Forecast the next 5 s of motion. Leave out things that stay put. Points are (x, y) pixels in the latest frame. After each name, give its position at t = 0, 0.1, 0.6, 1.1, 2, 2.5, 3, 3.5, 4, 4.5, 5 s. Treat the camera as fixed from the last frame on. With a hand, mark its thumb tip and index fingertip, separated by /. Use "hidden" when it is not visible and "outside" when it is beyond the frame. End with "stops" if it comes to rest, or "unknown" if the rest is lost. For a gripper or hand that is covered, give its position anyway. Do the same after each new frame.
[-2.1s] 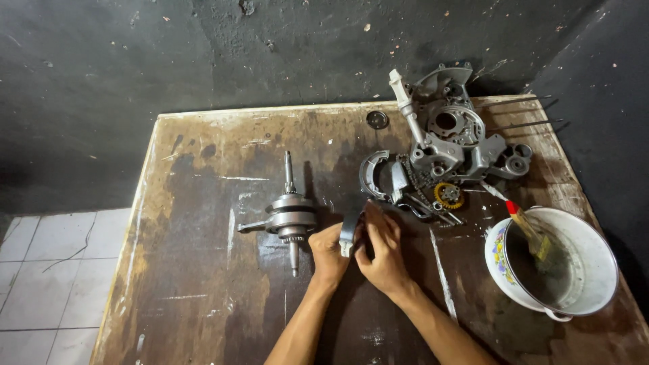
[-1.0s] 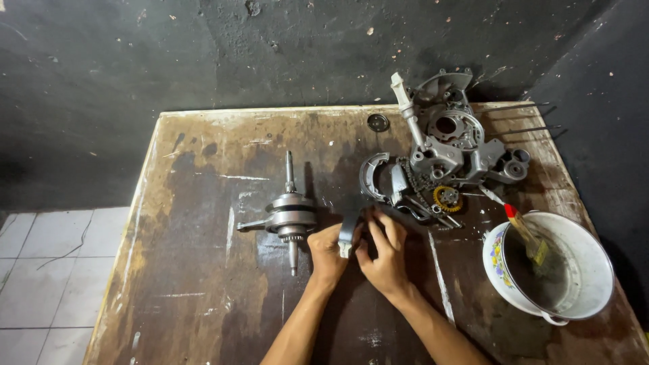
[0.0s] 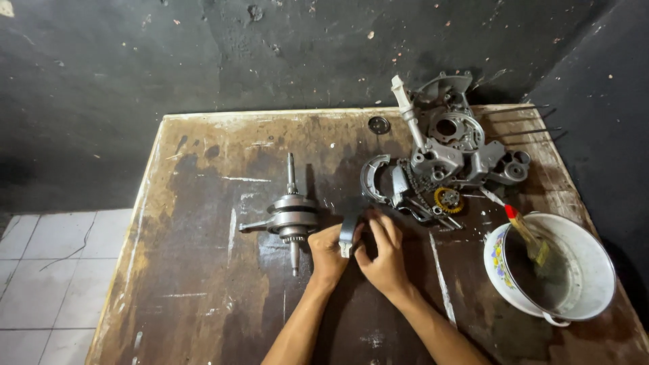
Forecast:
curved brake shoe with dark lining: (348, 231) (347, 232) (339, 238) (341, 228) (343, 231) (343, 231) (345, 229) (343, 231) (347, 236) (351, 245) (349, 241)
right hand: (361, 244)/(371, 215) (361, 243)/(371, 216) (356, 255)/(346, 243) (352, 254)/(350, 229) (340, 264)/(357, 227) (343, 264)/(356, 223) (349, 250)/(361, 216) (348, 253)/(358, 217) (355, 252)/(362, 225) (358, 248)/(364, 237) (362, 239)/(366, 228)

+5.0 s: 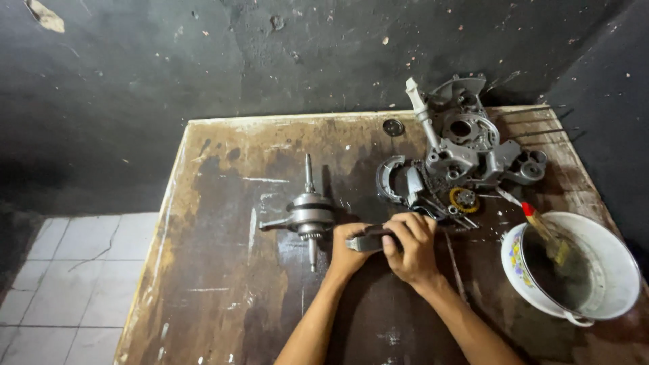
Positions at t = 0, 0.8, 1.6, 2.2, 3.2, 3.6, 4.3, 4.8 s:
small piece of sandpaper: hidden (383, 218) (384, 225) (383, 223) (405, 217) (392, 211) stops
left hand: (378, 240)/(381, 231) (375, 228)/(371, 224) (378, 227)/(372, 225) (376, 232)/(372, 225) (383, 228)/(375, 225) (383, 227)/(378, 220) stops
right hand: (382, 237)/(387, 227) (376, 255)/(383, 220) (381, 238)/(390, 213) (377, 246)/(387, 216) (405, 226)/(405, 216) (394, 228)/(394, 219) stops

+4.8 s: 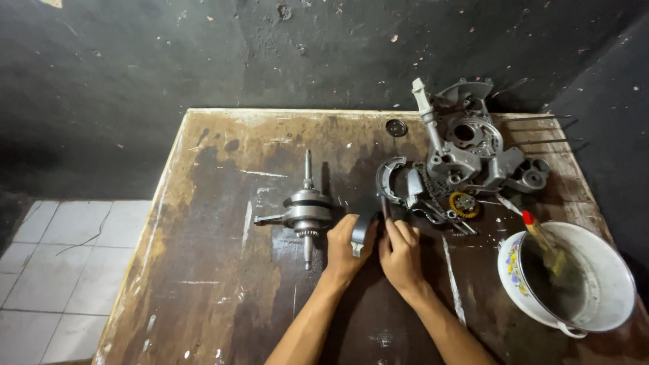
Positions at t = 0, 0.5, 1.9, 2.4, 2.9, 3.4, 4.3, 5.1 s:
small piece of sandpaper: (384, 209) (387, 209) (386, 209) (381, 212) (388, 211) (376, 222) (559, 274) hidden
left hand: (374, 223)/(367, 220) (374, 224)/(367, 219) (376, 226)/(368, 225) (374, 226)/(367, 219) (372, 225)/(366, 219) (368, 230)/(369, 220) (384, 233)/(379, 228) (384, 231)/(379, 226)
right hand: (387, 234)/(386, 219) (386, 232)/(385, 217) (384, 235)/(382, 220) (377, 240)/(379, 219) (387, 233)/(389, 220) (376, 242)/(372, 228) (557, 285)/(560, 271) (552, 295)/(547, 285)

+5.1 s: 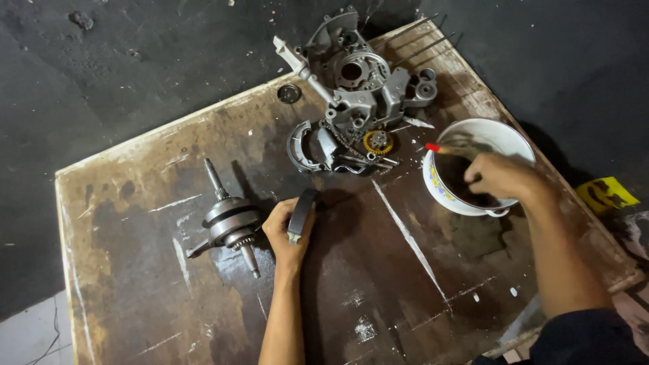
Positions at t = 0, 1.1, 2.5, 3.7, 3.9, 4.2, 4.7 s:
curved brake shoe with dark lining: (301, 214) (305, 213) (291, 220) (291, 232) (288, 239) (292, 241) (295, 224)
small piece of sandpaper: hidden (516, 141) (295, 208) (295, 220) (290, 230) (294, 233) (307, 204)
paintbrush with red-tipped handle: (458, 152) (462, 167) stops
left hand: (312, 207)/(305, 204) (316, 206)/(310, 204) (303, 217)/(301, 205) (306, 227)/(301, 212) stops
right hand: (476, 192)/(470, 185) (519, 143)/(529, 145) (299, 231)/(289, 208) (289, 263)/(280, 236) (291, 268)/(282, 235) (296, 275)/(287, 242) (304, 235)/(300, 201)

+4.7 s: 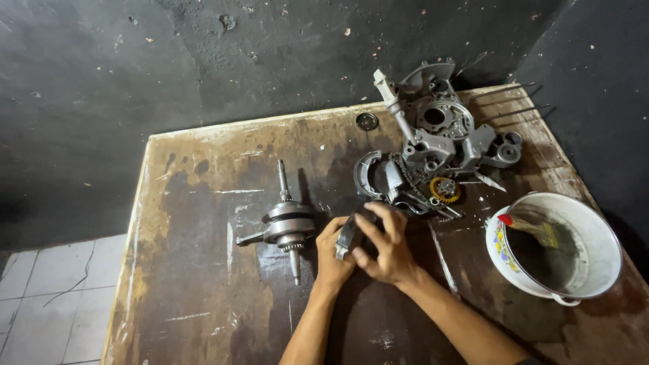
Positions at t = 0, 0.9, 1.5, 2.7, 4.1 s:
right hand: (357, 246)/(359, 214) (349, 262)/(354, 230) (359, 243)/(358, 212) (366, 239)/(364, 210) (355, 247)/(356, 207)

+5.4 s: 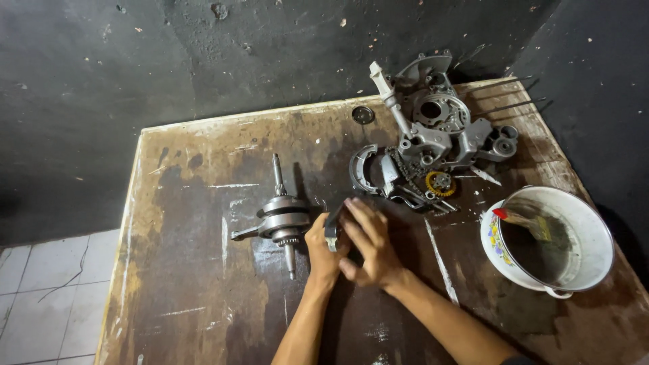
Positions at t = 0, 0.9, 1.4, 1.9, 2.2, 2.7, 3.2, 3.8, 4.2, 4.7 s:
curved brake shoe with dark lining: (333, 227) (336, 231) (342, 232) (343, 236) (339, 243) (340, 241) (344, 237) stops
small piece of sandpaper: (345, 215) (350, 217) (360, 221) (360, 219) (348, 230) (353, 230) (358, 226) (365, 222) stops
left hand: (345, 234)/(346, 222) (348, 233)/(349, 222) (353, 232)/(354, 221) (352, 239)/(355, 228) (340, 232)/(352, 228) (356, 244)/(355, 227) stops
right hand: (347, 249)/(351, 208) (347, 250)/(354, 210) (355, 241)/(360, 207) (350, 250)/(355, 221) (342, 269)/(341, 237) (348, 256)/(349, 226) (350, 252)/(352, 223) (358, 238)/(364, 211) stops

